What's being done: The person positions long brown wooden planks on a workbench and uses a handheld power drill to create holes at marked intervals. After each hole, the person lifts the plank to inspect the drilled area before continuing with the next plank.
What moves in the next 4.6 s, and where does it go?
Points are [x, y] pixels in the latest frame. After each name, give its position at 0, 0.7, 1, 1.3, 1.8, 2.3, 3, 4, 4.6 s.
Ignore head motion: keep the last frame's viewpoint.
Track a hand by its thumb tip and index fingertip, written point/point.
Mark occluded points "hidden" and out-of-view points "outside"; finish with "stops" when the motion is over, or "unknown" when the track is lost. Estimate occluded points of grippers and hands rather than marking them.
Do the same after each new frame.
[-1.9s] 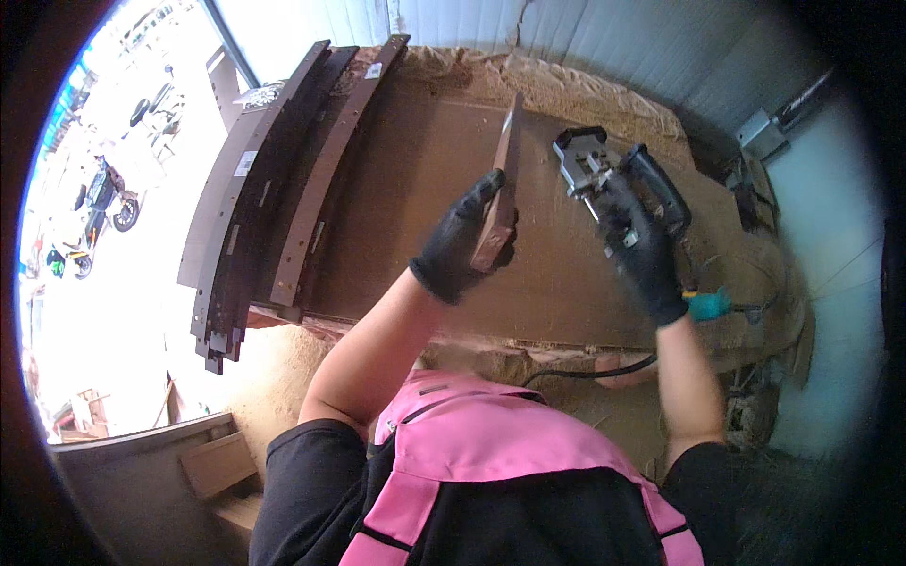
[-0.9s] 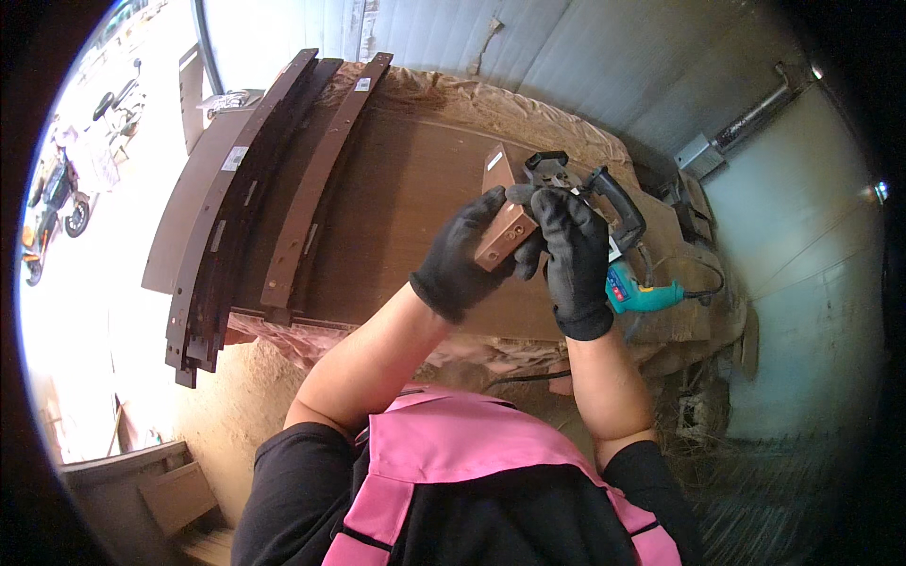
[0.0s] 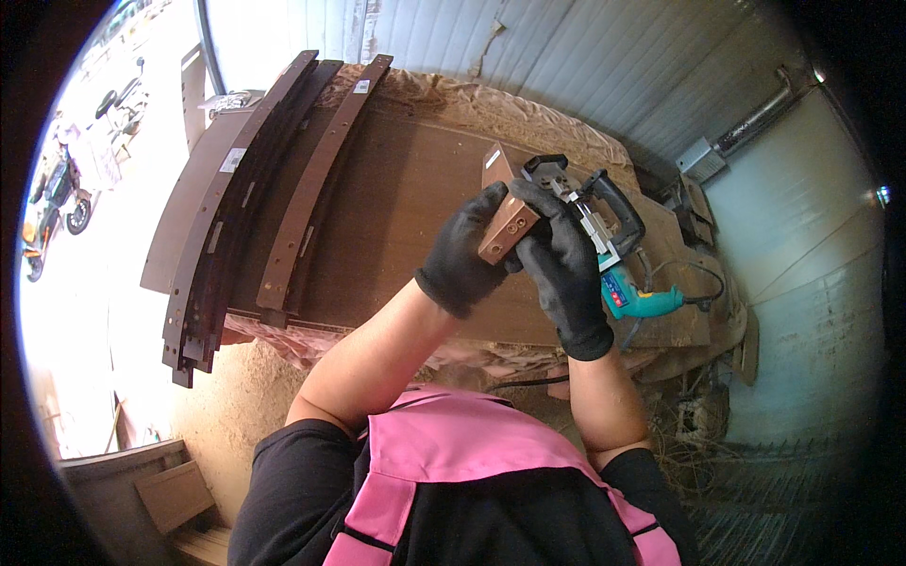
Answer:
short brown wooden plank with white label: [503, 181] [501, 186] [496, 185] [494, 184] [471, 208] [463, 249] [463, 252] [472, 270] [479, 264]
teal power drill with metal jig: [596, 238] [596, 238] [596, 238] [596, 238] [596, 238] [596, 238] [594, 283] [507, 410] [501, 399]
left hand: [535, 254]/[537, 215] [528, 256]/[526, 211] [526, 249]/[529, 207] [526, 255]/[527, 210] [489, 253]/[489, 238] [451, 317]/[444, 286] [479, 278]/[483, 262] [489, 275]/[487, 266] [494, 265]/[494, 259]
right hand: [520, 233]/[517, 187] [509, 226]/[514, 203] [533, 215]/[510, 200] [538, 215]/[504, 197] [539, 284]/[528, 263] [637, 210]/[642, 196] [628, 266]/[624, 272] [546, 419]/[540, 409] [541, 415]/[535, 408]

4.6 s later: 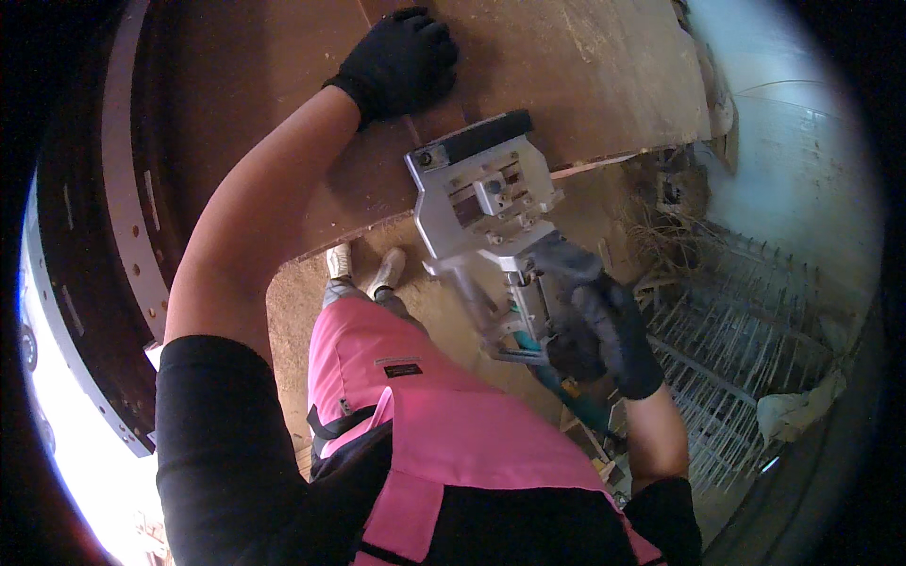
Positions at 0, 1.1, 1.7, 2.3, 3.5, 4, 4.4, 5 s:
short brown wooden plank with white label: [419, 71] [435, 66] [420, 49] [407, 68] [411, 61] [418, 56] [413, 56] [357, 56]
teal power drill with metal jig: [525, 286] [527, 277] [538, 267] [532, 382] [648, 339] [696, 226] [609, 51] [768, 235]
left hand: [442, 65]/[439, 55] [466, 65]/[459, 53] [448, 52]/[441, 44] [414, 68]/[425, 49] [298, 191]/[302, 164] [460, 222]/[474, 162] [422, 184]/[403, 129] [429, 93]/[356, 59]
right hand: [581, 291]/[566, 275] [553, 316]/[547, 304] [553, 303]/[544, 290] [521, 397]/[524, 383] [654, 322]/[645, 307] [709, 142]/[688, 147] [604, 15]/outside [602, 172]/[603, 110]

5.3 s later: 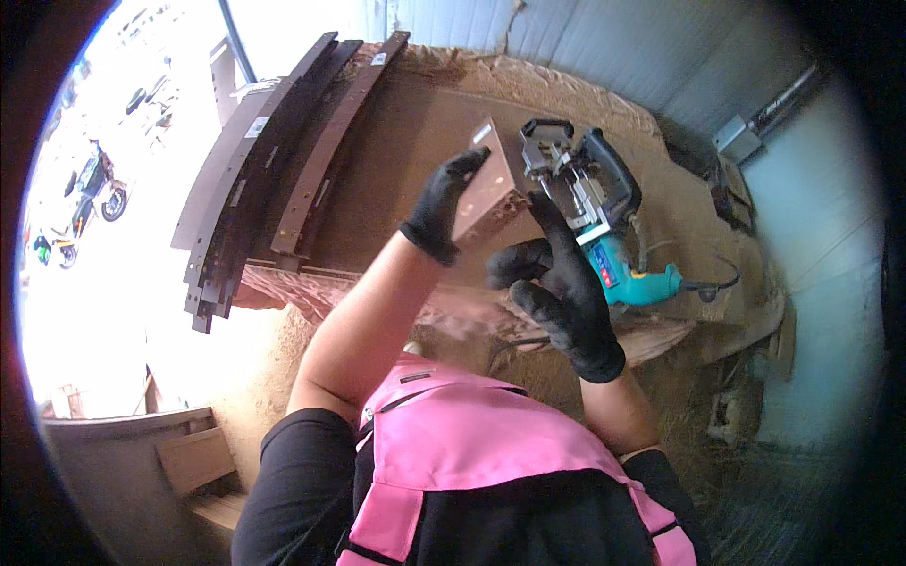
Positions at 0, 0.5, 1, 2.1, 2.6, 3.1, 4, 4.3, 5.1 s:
short brown wooden plank with white label: [488, 173] [498, 158] [495, 158] [500, 160] [508, 155] [507, 156] [507, 160] [477, 211] [473, 221]
teal power drill with metal jig: [586, 205] [586, 205] [586, 205] [586, 205] [586, 205] [586, 205] [586, 205] [586, 205] [572, 186]
left hand: [491, 169]/[506, 166] [499, 166]/[526, 149] [495, 162]/[531, 147] [483, 159]/[519, 153] [494, 149]/[530, 142] [501, 154]/[531, 153] [499, 162]/[529, 161] [479, 218]/[462, 198] [478, 243]/[489, 231]
right hand: [513, 292]/[536, 204] [497, 215]/[518, 139] [515, 163]/[494, 156] [515, 189]/[501, 181] [557, 176]/[529, 161] [544, 184]/[535, 178] [563, 196]/[544, 185] [583, 231]/[573, 218] [587, 144]/[588, 157]

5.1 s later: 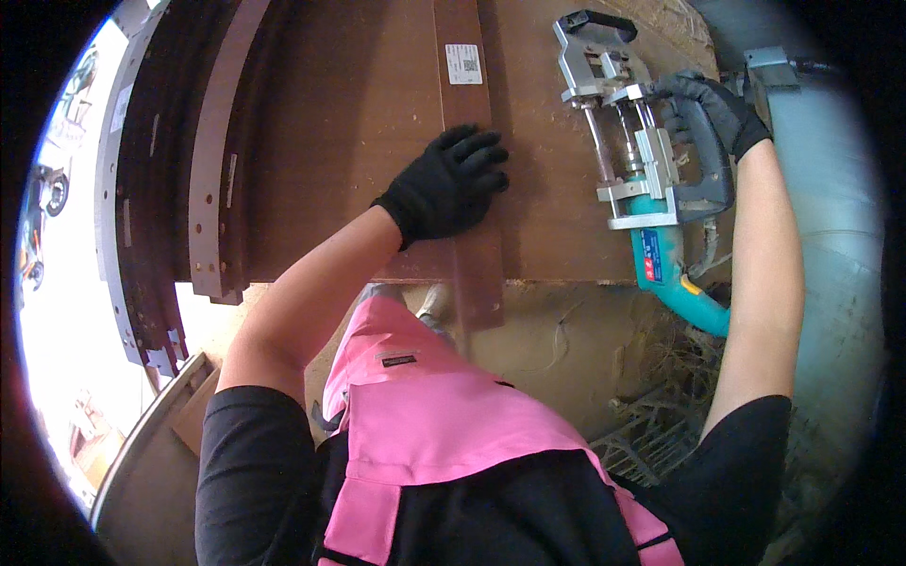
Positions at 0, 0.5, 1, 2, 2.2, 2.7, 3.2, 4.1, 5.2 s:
short brown wooden plank with white label: [471, 149] [473, 155] [478, 152] [493, 143] [498, 129] [501, 129] [505, 132] [497, 143] [485, 138]
teal power drill with metal jig: [644, 158] [645, 340] [494, 405] [500, 377] [504, 367] [503, 359] [497, 363] [503, 391] [501, 392]
left hand: [482, 195]/[499, 179] [482, 182]/[500, 166] [492, 185]/[504, 171] [515, 170]/[524, 156] [514, 156]/[521, 141] [528, 148]/[529, 136] [529, 152]/[533, 142] [526, 209]/[540, 192] [516, 222]/[538, 207]
right hand: [666, 79]/[656, 89] [705, 329]/[700, 308] [543, 423]/[538, 396] [545, 398]/[540, 369] [553, 387]/[541, 357] [524, 382]/[528, 353] [508, 392]/[516, 352] [510, 415]/[513, 386] [503, 414]/[494, 384]

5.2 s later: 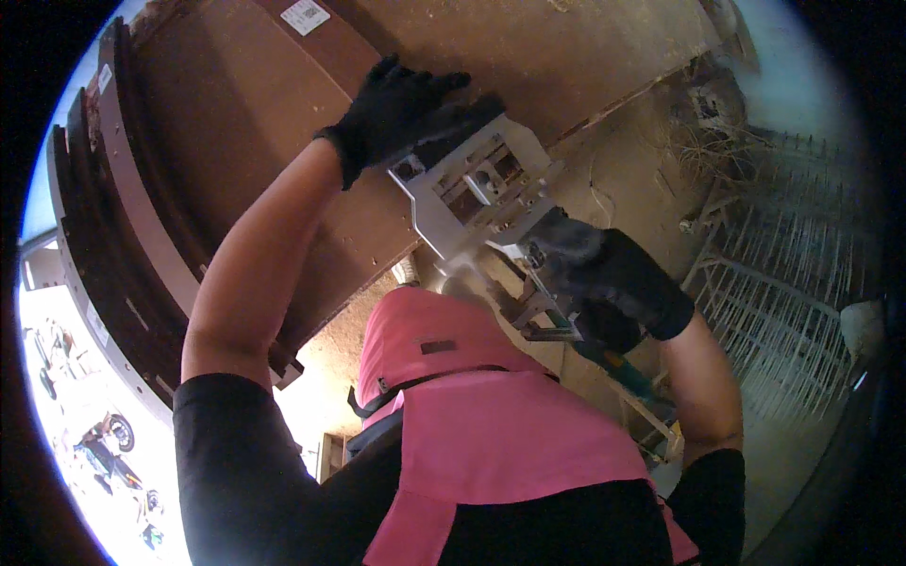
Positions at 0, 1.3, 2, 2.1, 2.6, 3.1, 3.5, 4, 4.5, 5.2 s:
short brown wooden plank with white label: [367, 79] [298, 126] [258, 120] [239, 122] [222, 192] [186, 216] [178, 216] [192, 227] [192, 220] [198, 192]
teal power drill with metal jig: [541, 272] [508, 62] [481, 6] stops
left hand: [449, 119]/[461, 94] [297, 208]/[286, 190] [301, 186]/[302, 164] [271, 200]/[292, 171] [277, 254]/[262, 216] [205, 408]/[180, 355] [226, 441]/[168, 399] [256, 445]/[200, 434] [178, 447]/[176, 392] [229, 450]/[158, 441]
right hand: [558, 292]/[531, 270] outside/[502, 14] [396, 17]/outside [369, 92]/[338, 71] [278, 167]/[257, 194] [133, 211]/[142, 278] [129, 217]/[139, 283] [146, 228]/[152, 300] [154, 214]/[142, 313] [164, 179]/[136, 265]

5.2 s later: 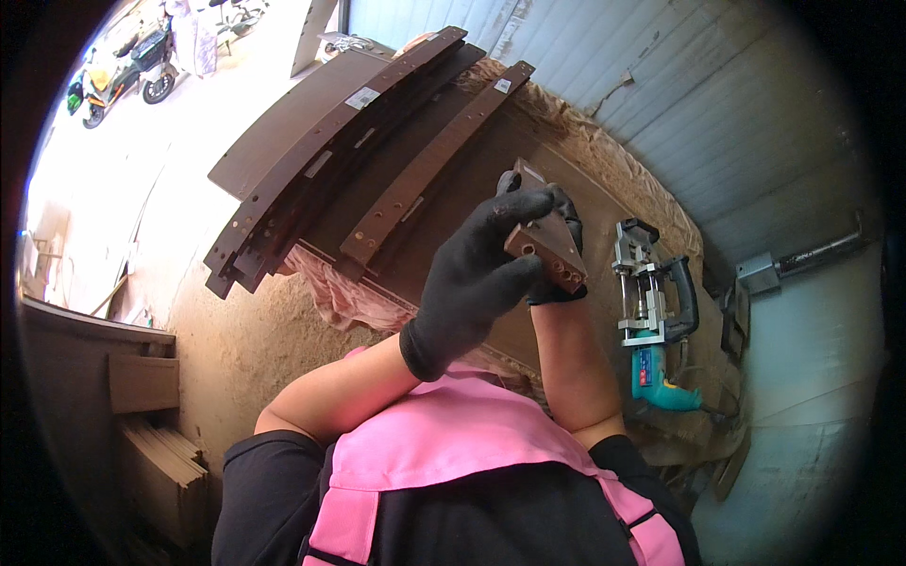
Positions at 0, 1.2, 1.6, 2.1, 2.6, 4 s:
short brown wooden plank with white label: [539, 209] [545, 190] [535, 207] [534, 206] [533, 201] [125, 446]
left hand: [536, 261]/[542, 200] [501, 307]/[528, 296] [511, 307]/[535, 297] [509, 310]/[531, 283] [510, 313]/[524, 260] [128, 437]/[90, 392]
right hand: [571, 194]/[528, 175] [552, 187]/[524, 167] [541, 193]/[513, 186] [541, 192]/[508, 189] [548, 184]/[507, 181] [263, 405]/[245, 389]

